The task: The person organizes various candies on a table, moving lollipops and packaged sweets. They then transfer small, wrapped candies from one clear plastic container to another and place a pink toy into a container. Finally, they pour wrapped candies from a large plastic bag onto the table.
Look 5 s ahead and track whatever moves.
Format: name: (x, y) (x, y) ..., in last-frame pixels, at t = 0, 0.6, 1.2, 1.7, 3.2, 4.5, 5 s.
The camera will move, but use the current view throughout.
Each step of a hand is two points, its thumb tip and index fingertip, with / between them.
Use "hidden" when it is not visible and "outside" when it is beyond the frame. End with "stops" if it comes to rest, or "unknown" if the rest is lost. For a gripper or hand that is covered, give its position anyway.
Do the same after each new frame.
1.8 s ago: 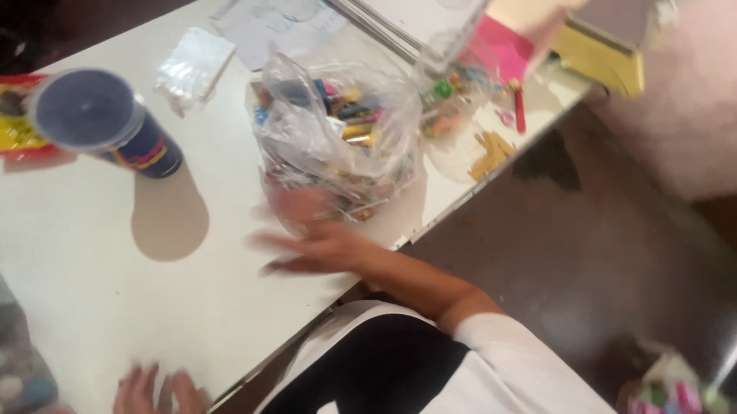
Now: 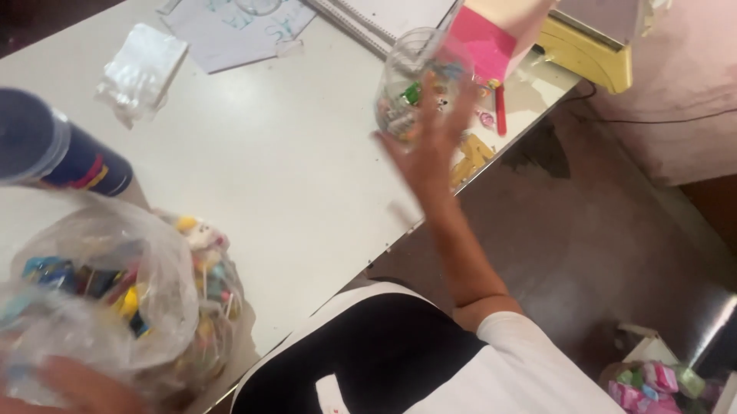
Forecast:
clear ribbed plastic jar: (420, 86) (279, 158) (248, 171) (230, 162) (230, 165) (214, 168) (200, 144)
flat green candy packet: hidden hidden hidden hidden (330, 123) (319, 147) (319, 144)
right hand: (364, 135)/(410, 83) (320, 207)/(333, 200) (307, 207)/(320, 201) (298, 173)/(296, 162) (336, 128)/(329, 118) (322, 160)/(308, 144) (316, 186)/(301, 178)

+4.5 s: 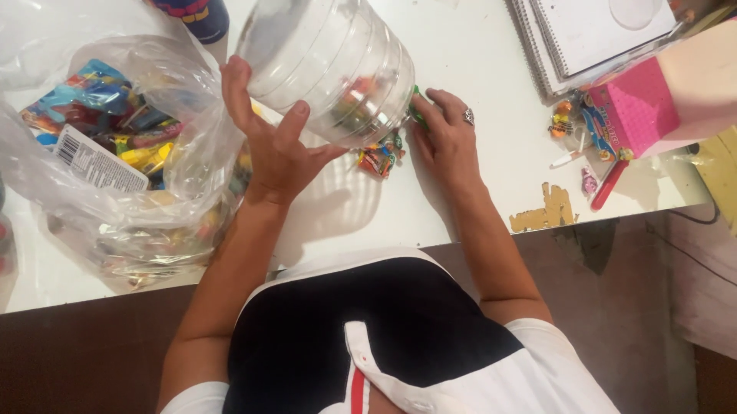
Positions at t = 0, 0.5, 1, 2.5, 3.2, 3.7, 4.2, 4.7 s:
clear ribbed plastic jar: (328, 69) (321, 35) (381, 36) (436, 8) stops
teal twist-wrapped candy: hidden hidden hidden hidden (329, 125) (328, 141) (304, 141) (296, 145)
orange and brown wrapped candy: hidden hidden hidden (462, 78) (442, 84) (428, 76) (429, 99) hidden
left hand: (359, 146)/(303, 103) (330, 106)/(236, 59) (346, 73)/(289, 26) (338, 140)/(344, 121) (327, 140)/(318, 109) (330, 150)/(322, 121) (299, 144)/(297, 123) (307, 152)/(296, 119)
right hand: (416, 124)/(413, 100) (395, 147)/(386, 130) (398, 94)/(417, 87) (464, 92)/(464, 73) (431, 97)/(441, 84) (437, 82)/(437, 57) (440, 90)/(429, 84) (399, 133)/(397, 125)

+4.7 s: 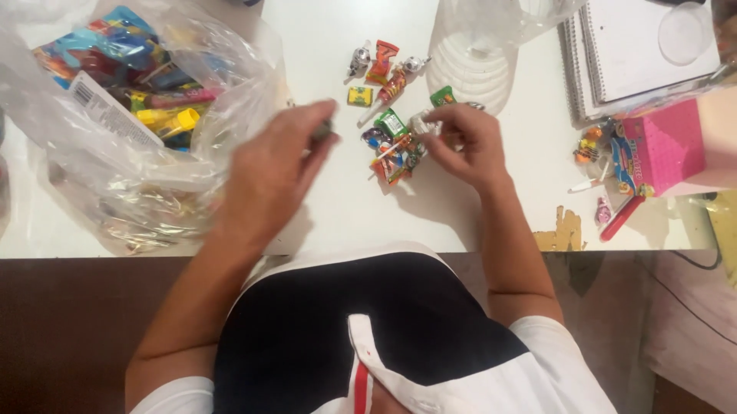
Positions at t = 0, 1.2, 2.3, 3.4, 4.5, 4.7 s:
teal twist-wrapped candy: (322, 129) (535, 113) stops
orange and yellow wrapped candy: (389, 168) (385, 177) (355, 177) (548, 152) stops
red-orange candy packet: (381, 62) (381, 62) (381, 62) (382, 47) (547, 126) (547, 126)
white-wrapped lollipop: (421, 124) (421, 124) (421, 124) (421, 124) (417, 121) (411, 114)
left hand: (336, 139)/(333, 103) (380, 182)/(380, 176) (361, 181)/(351, 168) (371, 55)/(384, 52) (389, 147)/(385, 142) (393, 124)/(382, 125)
right hand: (429, 132)/(429, 124) (427, 157)/(416, 150) (461, 145)/(446, 126) (464, 137)/(477, 108) (476, 114)/(474, 103) (472, 117)/(469, 106)

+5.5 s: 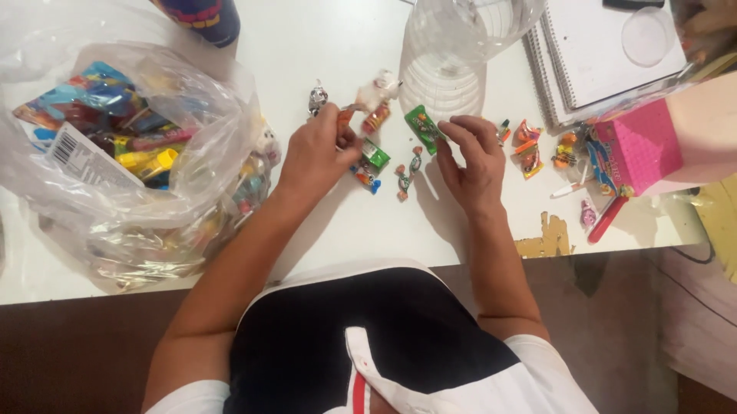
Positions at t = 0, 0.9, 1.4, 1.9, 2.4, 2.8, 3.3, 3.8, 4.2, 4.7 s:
large clear plastic bag of candies: (140, 159) (136, 182) (122, 178) (91, 165) (20, 113) (102, 115) stops
flat green candy packet: (424, 128) (424, 128) (424, 128) (424, 128) (424, 128) (424, 128) (424, 128) (424, 128) (426, 128) (403, 138)
small green and white candy packet: (373, 156) (373, 156) (373, 156) (373, 156) (373, 156) (373, 156) (368, 150) (375, 145) (410, 116) (386, 123)
left hand: (360, 146)/(342, 135) (26, 126)/(26, 136) (37, 148)/outside outside outside outside (251, 288)/(245, 280) (263, 261)/(257, 256) (261, 261)/(254, 257) (278, 244)/(273, 223)
right hand: (440, 140)/(441, 124) (202, 122)/(180, 83) (162, 127)/(163, 76) (207, 91)/(207, 89) (113, 95)/(119, 98) (364, 137)/(356, 114) (357, 178)/(359, 158) (383, 156)/(385, 141) (410, 136)/(416, 119) (394, 152)/(403, 129)

